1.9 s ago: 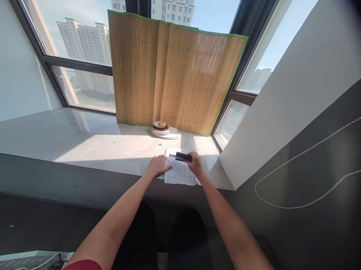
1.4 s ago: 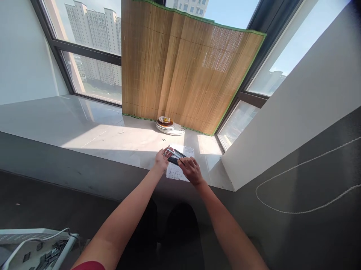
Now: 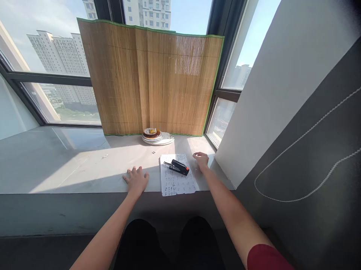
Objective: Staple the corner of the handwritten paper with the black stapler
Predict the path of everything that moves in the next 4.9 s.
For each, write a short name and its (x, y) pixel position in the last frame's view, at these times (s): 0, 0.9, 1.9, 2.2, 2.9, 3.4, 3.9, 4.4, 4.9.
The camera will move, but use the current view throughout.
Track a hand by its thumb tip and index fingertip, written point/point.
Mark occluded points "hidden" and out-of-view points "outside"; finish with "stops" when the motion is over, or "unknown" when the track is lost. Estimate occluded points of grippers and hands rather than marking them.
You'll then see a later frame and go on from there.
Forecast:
left hand: (145, 173)/(141, 169) (151, 160)/(153, 156) (152, 164)/(155, 164) (158, 163)/(161, 162) (169, 161)/(169, 163) (169, 163)/(169, 161) (168, 163)/(171, 163) (171, 165)/(172, 165) (167, 168)/(165, 160)
right hand: (194, 155)/(194, 154) (195, 162)/(194, 166) (182, 164)/(185, 162) (179, 171)/(180, 168) stops

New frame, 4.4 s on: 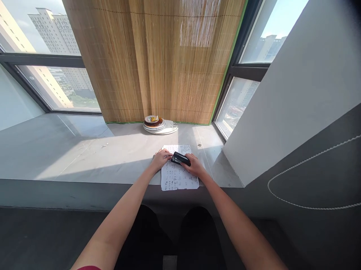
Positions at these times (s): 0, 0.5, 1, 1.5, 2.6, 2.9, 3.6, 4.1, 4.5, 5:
black stapler: (181, 159) (181, 159) (181, 159) (202, 154) (199, 153) (200, 153) (200, 153) (199, 154) (199, 154) (201, 151)
left hand: (172, 157)/(173, 156) (167, 160)/(166, 151) (171, 164)/(174, 154) (168, 165)/(175, 162) (186, 165)/(193, 157) (187, 164)/(194, 156) (189, 167)/(197, 161) (189, 167)/(197, 161) (189, 167)/(197, 161) (188, 166)/(195, 157)
right hand: (182, 163)/(184, 162) (182, 162)/(184, 161) (181, 162)/(182, 159) (205, 156)/(204, 150) (203, 155)/(199, 147) (203, 155)/(199, 147) (205, 156)/(197, 147) (204, 158)/(196, 149) (202, 158)/(194, 151) (207, 156)/(206, 148)

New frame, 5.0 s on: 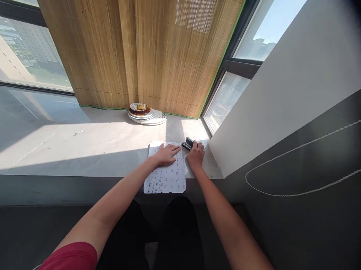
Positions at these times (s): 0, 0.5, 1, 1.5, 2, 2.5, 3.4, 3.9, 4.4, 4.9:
black stapler: (188, 144) (189, 144) (166, 149) (183, 155) (183, 155) (183, 155) (183, 155) (183, 155) (163, 150) (161, 151)
handwritten paper: (166, 167) (158, 161) stops
left hand: (175, 158)/(182, 150) (125, 150)/(125, 150) (105, 152)/(105, 155) (98, 153)/(103, 151) (106, 155)/(108, 152) (107, 155)/(110, 149) (100, 154)/(102, 151) (127, 154)/(132, 151) (148, 161)/(149, 153) (148, 161)/(148, 151)
right hand: (194, 149)/(193, 141) (191, 148)/(191, 145) (167, 154)/(167, 151) (191, 144)/(189, 145) (183, 145)/(183, 142) (154, 142)/(153, 140) (152, 143)/(151, 137) (171, 139)/(169, 137) (166, 156)/(165, 151) (169, 152)/(166, 150)

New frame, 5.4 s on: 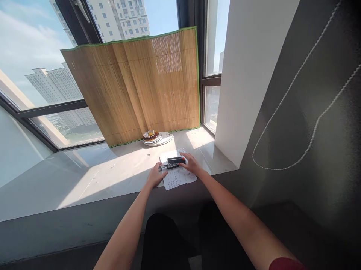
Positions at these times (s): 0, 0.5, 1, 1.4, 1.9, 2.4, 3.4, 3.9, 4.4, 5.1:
black stapler: (175, 163) (164, 165) (170, 157) (174, 161) (177, 163) stops
left hand: (167, 172)/(163, 164) (148, 161)/(151, 160) (148, 167)/(150, 162) (162, 165)/(165, 162) (158, 161)/(167, 158) (153, 170)/(148, 167) (151, 165)/(156, 163) (161, 164)/(164, 161) unknown
right hand: (179, 164)/(178, 154) (171, 166)/(165, 167) (176, 161)/(173, 158) (172, 162)/(171, 161) (165, 169)/(162, 167) (192, 144)/(190, 145) (196, 154)/(196, 156) (183, 158)/(186, 158) (180, 166)/(182, 165) (180, 166)/(182, 165)

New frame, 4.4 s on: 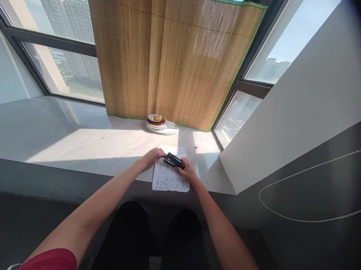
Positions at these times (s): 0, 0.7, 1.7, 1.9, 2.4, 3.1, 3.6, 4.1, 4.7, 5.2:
black stapler: (174, 161) (175, 161) (200, 158) (199, 158) (196, 155) stops
handwritten paper: (171, 170) (171, 170) (173, 170) (172, 172) (174, 176) (174, 176) (175, 177) stops
right hand: (177, 167)/(179, 165) (177, 167)/(180, 166) (201, 162)/(200, 156) (202, 160)/(201, 154) (201, 160)/(196, 149) (202, 158)/(196, 150) (201, 159)/(194, 150) (201, 159)/(194, 151) (201, 160)/(193, 151) (199, 162)/(191, 153)

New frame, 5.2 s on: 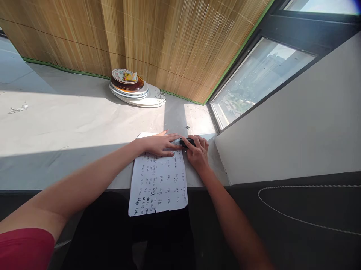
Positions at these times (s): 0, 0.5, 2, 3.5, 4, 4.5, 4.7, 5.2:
black stapler: (187, 143) (190, 140) (176, 144) stops
handwritten paper: (159, 174) (159, 175) (170, 159) stops
left hand: (173, 156)/(183, 151) (173, 155)/(183, 147) (157, 117)/(144, 125) (152, 183)/(149, 175) (157, 162)/(152, 159) (160, 120)/(149, 132) (160, 120)/(155, 128) (162, 123)/(167, 124)
right hand: (190, 149)/(180, 138) (193, 145)/(194, 136) unknown

